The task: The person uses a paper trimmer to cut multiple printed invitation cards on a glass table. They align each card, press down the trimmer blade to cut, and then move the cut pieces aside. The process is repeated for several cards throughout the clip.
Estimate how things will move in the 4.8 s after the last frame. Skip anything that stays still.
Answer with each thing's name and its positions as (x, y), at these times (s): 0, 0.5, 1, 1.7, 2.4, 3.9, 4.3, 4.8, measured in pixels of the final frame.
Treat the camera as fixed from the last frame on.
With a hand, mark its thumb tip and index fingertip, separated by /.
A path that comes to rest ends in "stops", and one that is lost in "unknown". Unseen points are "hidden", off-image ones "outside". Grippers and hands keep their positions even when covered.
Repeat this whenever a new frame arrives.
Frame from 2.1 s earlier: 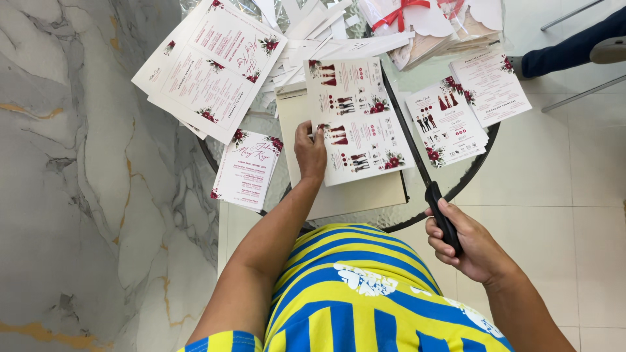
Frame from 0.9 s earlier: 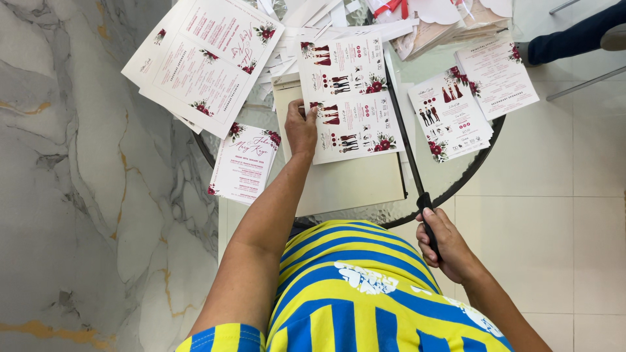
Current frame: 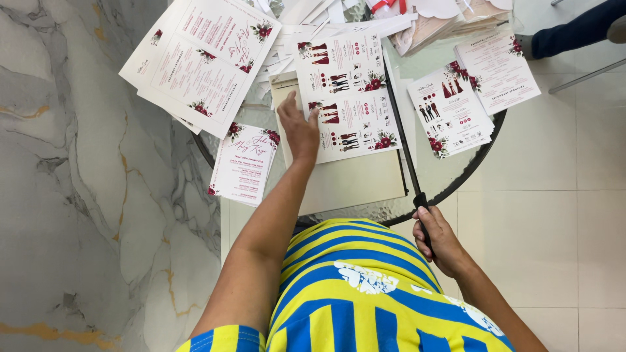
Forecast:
black paper trimmer blade arm: (409, 161) (408, 160) (404, 159) (409, 159) (427, 156) (424, 161) (423, 160) (412, 159)
floral printed invitation sheet: (348, 96) (347, 96) (347, 96) (318, 132) (336, 124) stops
left hand: (316, 109)/(293, 92) (357, 149)/(342, 119) (356, 151)/(341, 120) (328, 160)/(336, 144) (365, 143)/(364, 113) (369, 146)/(366, 109) stops
right hand: (424, 208)/(413, 216) (423, 206)/(413, 217) (416, 208)/(408, 217) (426, 206)/(416, 218) (453, 191)/(435, 206) (442, 199)/(430, 211) (441, 200)/(430, 211) (427, 206)/(418, 216)

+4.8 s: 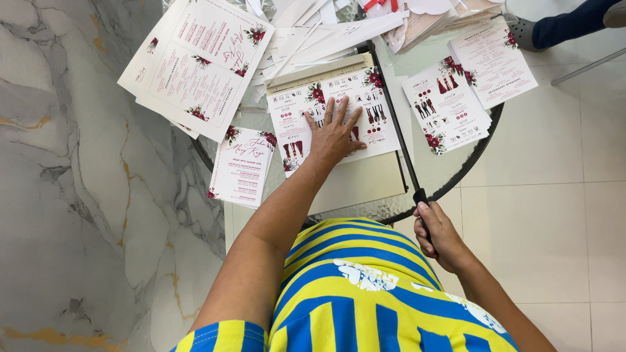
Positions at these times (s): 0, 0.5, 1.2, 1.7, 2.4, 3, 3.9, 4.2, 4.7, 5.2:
black paper trimmer blade arm: (407, 156) (402, 156) (406, 156) (425, 152) (426, 151) (420, 150) (414, 157) (411, 157) (407, 155) (405, 156)
floral printed invitation sheet: (333, 121) (330, 122) (325, 135) (350, 138) (352, 129) stops
left hand: (364, 146)/(361, 108) (364, 147)/(360, 109) (341, 137)/(343, 115) (352, 142)/(336, 105) (358, 135)/(338, 96) stops
right hand: (423, 203)/(414, 213) (416, 204)/(409, 214) (424, 202)/(415, 214) (453, 181)/(436, 197) (451, 183)/(435, 200) (444, 190)/(430, 204) (430, 200)/(422, 210) (428, 203)/(419, 212) (424, 206)/(417, 213) (418, 207)/(412, 214)

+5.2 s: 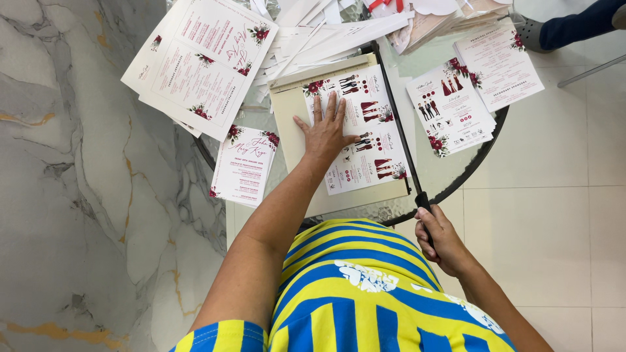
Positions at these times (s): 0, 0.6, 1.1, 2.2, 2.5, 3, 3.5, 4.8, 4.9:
floral printed invitation sheet: (356, 130) (355, 130) (355, 131) (357, 132) (357, 122) (351, 98) stops
left hand: (360, 139)/(344, 100) (360, 141)/(343, 100) (359, 138)/(343, 101) (328, 136)/(323, 127) (323, 129)/(319, 123) (318, 106)/(315, 99) (318, 105)/(313, 99) (360, 147)/(344, 112) (359, 147)/(344, 113)
right hand: (422, 209)/(416, 217) (420, 209)/(413, 217) (419, 209)/(413, 217) (421, 209)/(415, 218) (438, 201)/(428, 215) (440, 199)/(429, 213) (432, 205)/(424, 217) (427, 207)/(418, 217) (426, 208)/(417, 217)

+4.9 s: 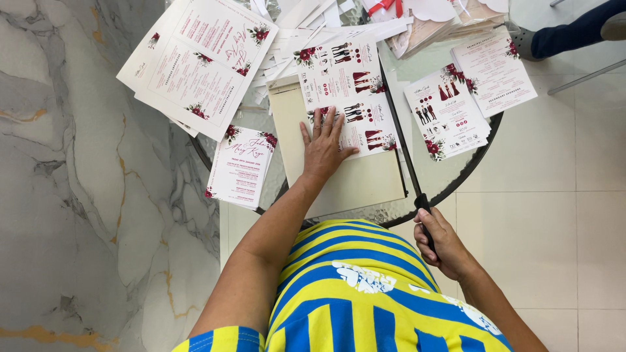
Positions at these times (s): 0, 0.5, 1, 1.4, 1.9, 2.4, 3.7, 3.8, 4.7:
floral printed invitation sheet: (347, 99) (346, 100) (345, 100) (342, 102) (327, 147) (346, 142) (386, 111) stops
left hand: (357, 149)/(342, 115) (359, 151)/(341, 116) (359, 152)/(341, 116) (356, 152)/(345, 121) (337, 165)/(344, 150) (319, 166)/(323, 139) (369, 144)/(366, 110) stops
right hand: (423, 210)/(414, 220) (419, 211)/(411, 221) (413, 212)/(408, 220) (409, 211)/(405, 219) (439, 200)/(425, 215) (439, 196)/(424, 213) (439, 199)/(426, 215) (439, 199)/(426, 215) (433, 203)/(423, 217)

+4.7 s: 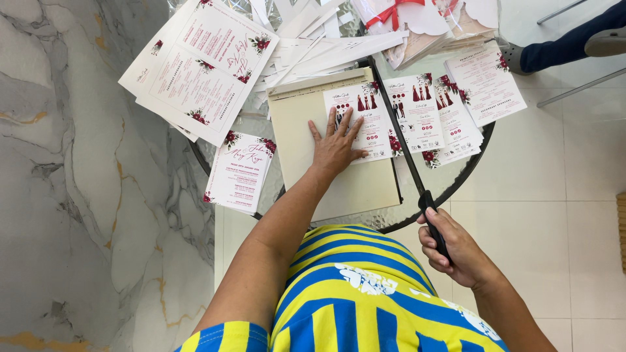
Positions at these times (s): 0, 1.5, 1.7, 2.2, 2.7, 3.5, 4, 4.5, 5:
black paper trimmer blade arm: (414, 168) (404, 165) (401, 166) (398, 166) (395, 167) stops
floral printed invitation sheet: (383, 118) (385, 119) (385, 119) (357, 124) (349, 126) (293, 138) stops
floral dress-code invitation card: hidden hidden hidden (413, 116) (413, 116) (411, 118) (412, 109) (352, 132) (350, 137)
left hand: (368, 153)/(362, 117) (369, 154)/(362, 119) (369, 154)/(362, 119) (368, 155)/(362, 120) (358, 156)/(354, 122) (289, 168)/(295, 138) (302, 144)/(310, 110) (343, 139)/(330, 89) (343, 161)/(352, 136)
right hand: (429, 208)/(420, 222) (416, 214)/(409, 227) (412, 215)/(405, 227) (407, 216)/(401, 227) (403, 216)/(398, 226) (422, 146)/(453, 146) (433, 135)/(444, 124) (425, 171)/(440, 154) (398, 211)/(402, 220)

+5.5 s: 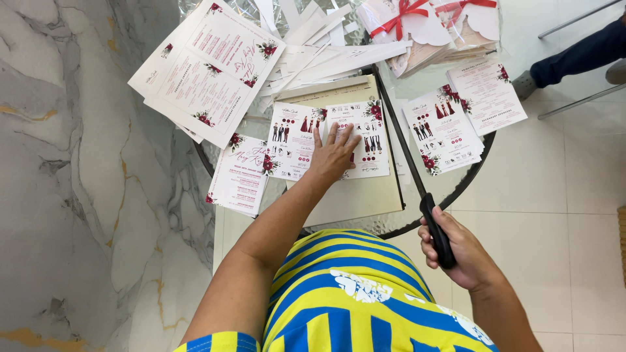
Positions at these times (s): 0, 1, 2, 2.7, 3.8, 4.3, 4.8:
black paper trimmer blade arm: (416, 175) (414, 172) (411, 172) (404, 172) (398, 174) (391, 175) (391, 175)
floral dress-code invitation card: (356, 140) (361, 134) (363, 134) (363, 135) (356, 140) (362, 179) (362, 160)
left hand: (353, 165)/(359, 137) (362, 161)/(366, 127) (365, 163)/(367, 130) (365, 164)/(366, 130) (357, 167)/(359, 135) (369, 219)/(389, 206) (350, 144)/(353, 155)
right hand: (435, 206)/(422, 222) (433, 211)/(421, 223) (430, 210)/(418, 223) (419, 216)/(409, 228) (409, 217)/(401, 229) (408, 201)/(422, 202) (369, 160)/(373, 148)

